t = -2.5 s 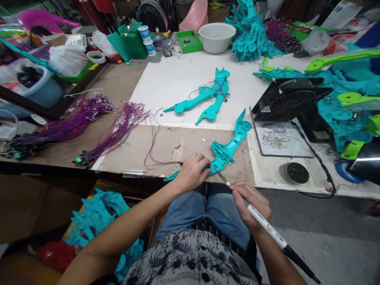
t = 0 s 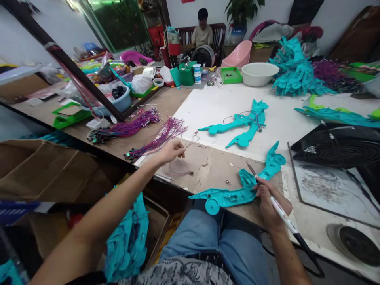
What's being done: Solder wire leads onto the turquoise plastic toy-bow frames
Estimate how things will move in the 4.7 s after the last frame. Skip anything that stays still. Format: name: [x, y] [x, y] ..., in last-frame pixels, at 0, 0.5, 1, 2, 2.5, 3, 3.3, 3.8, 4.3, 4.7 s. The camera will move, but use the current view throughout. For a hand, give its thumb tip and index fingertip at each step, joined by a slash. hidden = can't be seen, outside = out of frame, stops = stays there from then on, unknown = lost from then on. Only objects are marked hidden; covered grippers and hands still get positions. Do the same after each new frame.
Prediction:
white soldering iron: [276, 206] [256, 177] [252, 182] [244, 190] [245, 192] [243, 189] [243, 189] [247, 190] [220, 145] [221, 143]
turquoise toy-bow frame: [248, 190] [252, 179] [245, 180] [232, 181] [235, 179] [234, 181] [235, 180] [234, 181] [226, 185] [226, 185]
thin red-blue wire lead: hidden hidden hidden hidden [139, 123] [157, 64] [153, 69] [151, 62] [195, 120] [188, 144]
thin red-blue wire lead: hidden hidden hidden hidden hidden hidden hidden hidden [177, 165] [188, 161]

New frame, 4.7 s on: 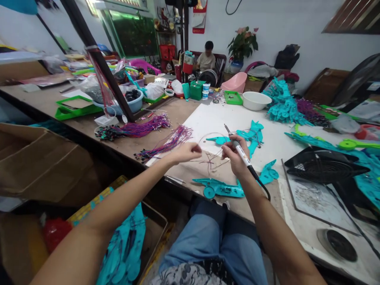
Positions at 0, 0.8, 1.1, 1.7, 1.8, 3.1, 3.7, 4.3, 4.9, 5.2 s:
white soldering iron: [240, 150] [231, 156] [228, 157] [234, 156] [233, 156] [230, 159] [230, 144] [233, 140] [226, 134] [240, 136]
thin red-blue wire lead: [209, 149] [207, 150] [206, 149] [208, 149] [208, 149] [208, 148] [208, 143] [207, 145] [193, 122] [202, 127]
thin red-blue wire lead: [208, 164] [205, 162] [203, 166] [195, 159] [195, 159] [193, 166] [200, 165] [188, 161] [180, 159] [180, 159]
left hand: [204, 156]/[203, 154] [201, 150]/[198, 152] [203, 152]/[199, 154] [203, 150]/[201, 152] [203, 150]/[202, 152] [204, 143]/[201, 146] [208, 154]/[210, 151] [193, 152]/[193, 155] [163, 103]/[164, 103] [180, 120]/[181, 117]
right hand: [223, 146]/[231, 138] [218, 152]/[221, 144] [217, 152]/[218, 145] [218, 153]/[223, 147] [218, 152]/[223, 146] [217, 154]/[221, 147] [215, 140]/[223, 134] [223, 134]/[228, 129] [214, 131]/[216, 125] [225, 136]/[228, 129]

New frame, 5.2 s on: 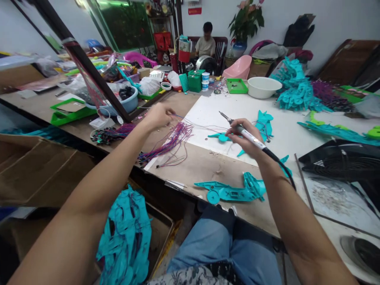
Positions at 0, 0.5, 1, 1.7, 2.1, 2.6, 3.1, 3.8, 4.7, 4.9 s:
white soldering iron: [247, 135] [336, 219] [348, 232] [279, 210] [280, 203] [280, 212] outside outside [320, 273] [317, 275]
turquoise toy-bow frame: [250, 189] [250, 189] [250, 189] [250, 189] [255, 185] [256, 187] [269, 191] stops
thin red-blue wire lead: [202, 126] [255, 181] [274, 200] [258, 182] [275, 188] [270, 184] [267, 177] [264, 177] [275, 187] [275, 188]
left hand: [176, 119]/[177, 114] [232, 181]/[234, 173] [237, 194]/[235, 196] [242, 189]/[245, 192] [247, 197]/[250, 203] [247, 187]/[246, 188] [252, 189]/[242, 188] [251, 190]/[246, 189] [253, 198]/[253, 200] [253, 198]/[253, 200]
right hand: [229, 135]/[233, 126] [294, 201]/[302, 193] [308, 208]/[311, 203] [263, 196]/[264, 190] [258, 189]/[263, 184] [268, 197]/[265, 189] outside [345, 223]/[335, 215] [286, 237]/[286, 226] [283, 237]/[282, 226]

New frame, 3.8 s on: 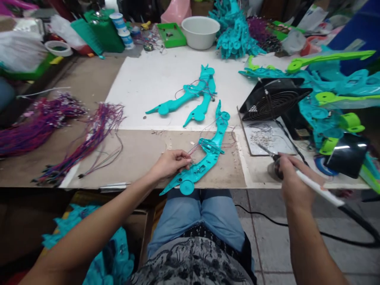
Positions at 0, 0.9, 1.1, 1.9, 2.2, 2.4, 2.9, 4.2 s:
white soldering iron: [304, 177] [245, 213] [244, 215] [228, 172] [222, 180] [215, 184] [242, 216] [243, 217]
thin red-blue wire lead: [205, 142] [217, 148] [217, 149] [219, 148] [219, 150] [216, 152] stops
left hand: [193, 161]/[191, 161] [200, 167]/[200, 168] [200, 166]/[201, 168] [200, 166]/[201, 168] [197, 166]/[202, 158] [194, 168]/[198, 169] [194, 171]/[196, 171] [195, 171]/[195, 174]
right hand: [265, 160]/[260, 155] [225, 192]/[222, 185] [223, 193]/[219, 185] [214, 164]/[215, 155] [208, 167]/[207, 160] [202, 171]/[199, 164] [220, 195]/[216, 190] [219, 195]/[212, 191]

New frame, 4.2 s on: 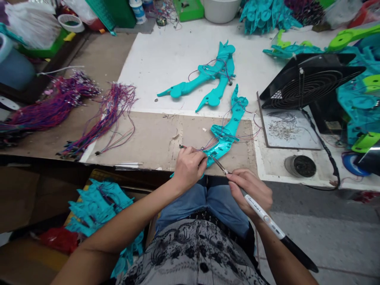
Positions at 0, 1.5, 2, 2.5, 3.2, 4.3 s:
white soldering iron: [256, 206] hidden hidden [268, 165] [262, 159] [286, 203]
turquoise toy-bow frame: [224, 139] [190, 165] [73, 245] hidden hidden hidden
turquoise toy-bow frame: [203, 75] [203, 75] [203, 75] [203, 75] [203, 51] [189, 156]
thin red-blue wire lead: [230, 138] [199, 159] hidden hidden hidden hidden
left hand: [206, 158]/[206, 160] [183, 202]/[177, 178] [97, 251]/[87, 251] [108, 183]/[100, 175] [185, 77]/[183, 64] [169, 124]/[174, 123]

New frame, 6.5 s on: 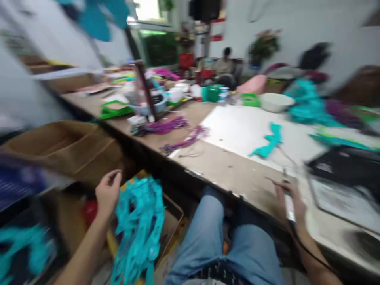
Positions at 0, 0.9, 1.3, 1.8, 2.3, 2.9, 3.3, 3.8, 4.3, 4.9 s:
white soldering iron: hidden [334, 208] [301, 149] [306, 139] [308, 152] [284, 194] [295, 207] [286, 165] [299, 165] [272, 163]
turquoise toy-bow frame: [273, 141] [260, 126] [243, 143] [250, 119] [280, 118] [273, 164] [270, 166] [270, 166] [270, 166] [264, 171]
thin red-blue wire lead: [287, 167] [287, 167] [287, 167] [287, 167] [252, 163] [227, 155] [268, 157] [257, 166] [244, 165] [240, 173]
left hand: [125, 173]/[126, 172] [245, 143]/[247, 140] [212, 159]/[216, 158] [218, 140]/[212, 132] [261, 143]/[258, 145] [241, 141]/[243, 144] [277, 144]/[277, 149] [265, 153]/[270, 152] [246, 161]/[248, 158] [267, 204]/[256, 182]

